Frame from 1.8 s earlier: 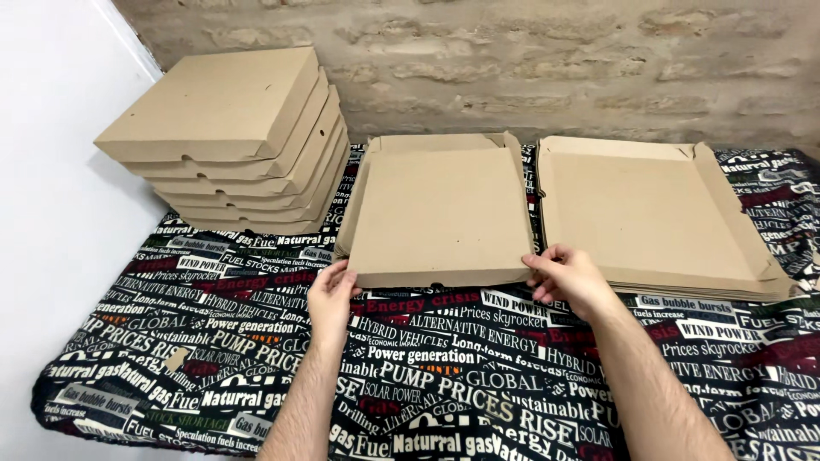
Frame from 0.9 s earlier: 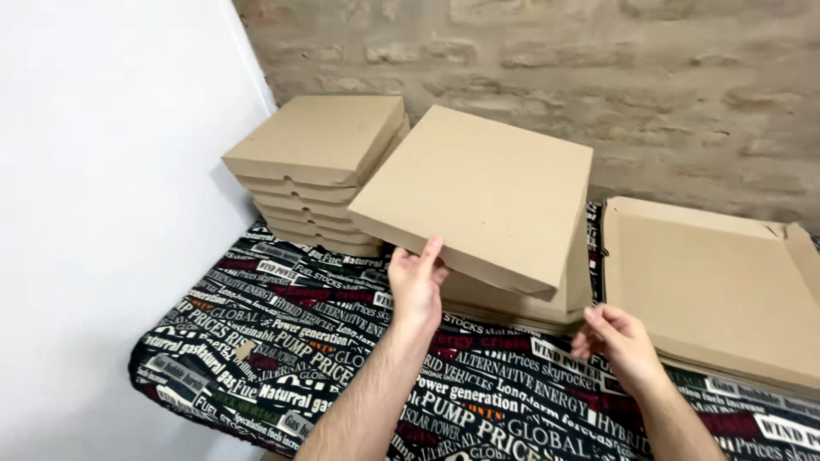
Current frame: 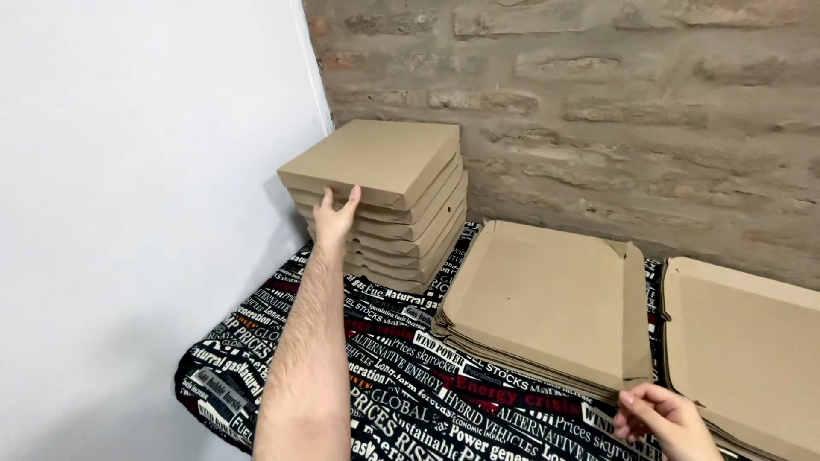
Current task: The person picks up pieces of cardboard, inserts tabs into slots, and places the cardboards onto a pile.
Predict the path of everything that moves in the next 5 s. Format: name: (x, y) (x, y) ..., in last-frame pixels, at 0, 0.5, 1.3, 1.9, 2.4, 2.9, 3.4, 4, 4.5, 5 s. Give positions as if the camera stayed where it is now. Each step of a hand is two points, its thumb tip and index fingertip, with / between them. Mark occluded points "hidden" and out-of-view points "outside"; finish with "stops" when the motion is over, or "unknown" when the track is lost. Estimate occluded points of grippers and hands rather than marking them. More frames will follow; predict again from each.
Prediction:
cardboard box base tray: (548, 301) (548, 301) (547, 293) (621, 332) (661, 329) (669, 341) (662, 333) (646, 337) (644, 398) (597, 327)
left hand: (358, 185)/(324, 187) (495, 286)/(490, 269) (558, 347)/(557, 348) (692, 386)/(717, 364) outside/(725, 432) (568, 390)/(571, 386) (576, 392)/(580, 388) (489, 332)/(498, 332) (514, 346)/(507, 345) (530, 353)/(521, 350)
right hand: (624, 398)/(616, 408) (610, 405)/(606, 412) (695, 377)/(688, 382) (697, 372)/(657, 364) (735, 386)/(721, 403) (758, 388)/(743, 395) (737, 382)/(725, 384) (807, 380)/(762, 375) outside/(770, 377) (703, 390)/(678, 357)

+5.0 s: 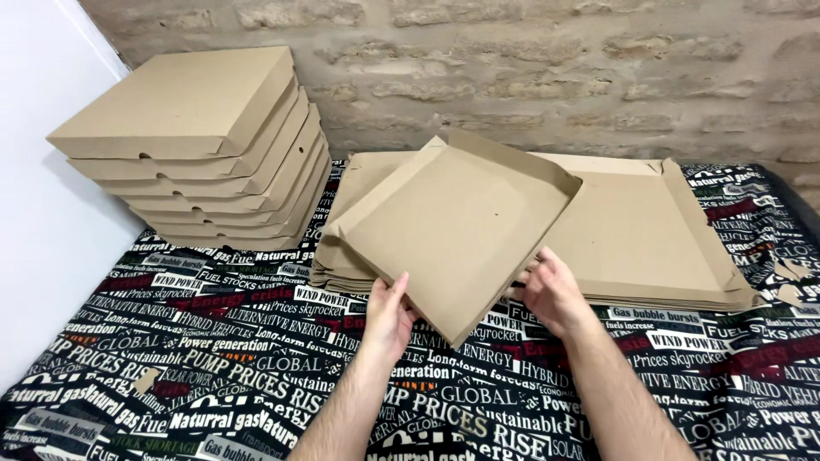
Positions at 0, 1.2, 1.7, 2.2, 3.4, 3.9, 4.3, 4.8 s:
cardboard box base tray: (455, 233) (471, 257) (462, 238) (504, 224) (468, 225) (409, 234) stops
left hand: (403, 274)/(397, 274) (379, 265)/(383, 273) (389, 273)/(362, 250) (438, 297)/(425, 288) (399, 288)/(393, 280) (327, 285)/(331, 274) (346, 283)/(347, 275) (350, 281)/(351, 278)
right hand: (535, 262)/(520, 241) (643, 254)/(571, 248) (534, 252)/(542, 266) (563, 248)/(565, 254) (573, 235)/(555, 243) (566, 299)/(571, 274) (574, 295)/(578, 283) (559, 293)/(566, 282)

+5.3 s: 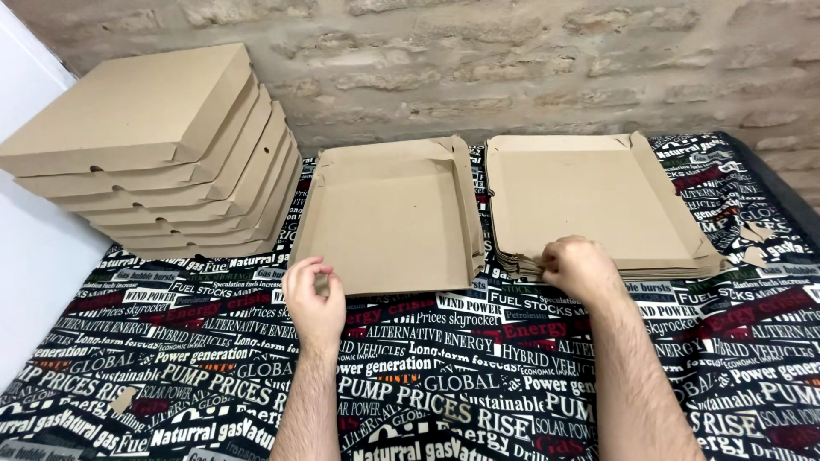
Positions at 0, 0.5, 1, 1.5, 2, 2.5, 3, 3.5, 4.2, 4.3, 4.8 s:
notched cardboard box lid: (584, 204) (584, 201) (585, 197) (583, 203) (589, 201) (592, 199) (623, 194) (632, 196) (645, 191) (647, 186) (506, 182)
left hand: (330, 277)/(330, 276) (331, 276)/(331, 276) (446, 300)/(450, 296) (530, 262)/(524, 273) (530, 263)/(529, 274) (528, 267)/(529, 275) (523, 229)/(511, 216) (523, 234)/(518, 213) (532, 239)/(522, 215) (526, 232)/(512, 212) (360, 251)/(349, 244)
right hand: (543, 275)/(548, 267) (565, 263)/(564, 261) (557, 254)/(555, 250) (538, 265)/(534, 260) (543, 264)/(539, 260) (547, 259)/(544, 254) (578, 219)/(583, 221) (576, 221)/(580, 224) (557, 224)/(561, 221) (544, 237)/(550, 237) (619, 196)/(585, 213)

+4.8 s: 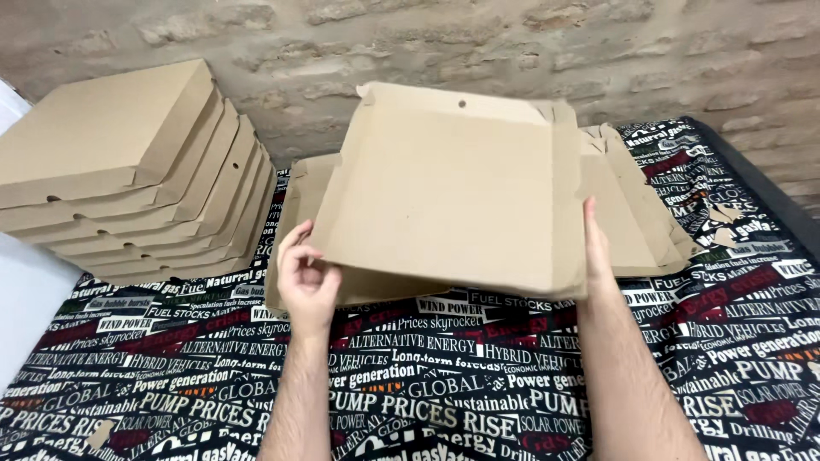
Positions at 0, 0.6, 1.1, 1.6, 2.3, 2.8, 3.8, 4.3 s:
notched cardboard box lid: (455, 195) (493, 194) (497, 203) (502, 196) (492, 194) (475, 228) (490, 207) (488, 210)
left hand: (334, 265)/(321, 259) (419, 313)/(407, 263) (431, 298)/(425, 295) (426, 293)/(421, 289) (423, 287)/(416, 283) (367, 282)/(361, 281) (457, 313)/(448, 312) (457, 315)/(452, 316)
right hand: (585, 192)/(557, 210) (541, 232)/(537, 237) (536, 243)/(533, 240) (533, 246)/(530, 243) (515, 246)/(518, 238) (576, 219)/(555, 232) (527, 247)/(535, 241) (529, 245)/(535, 236)

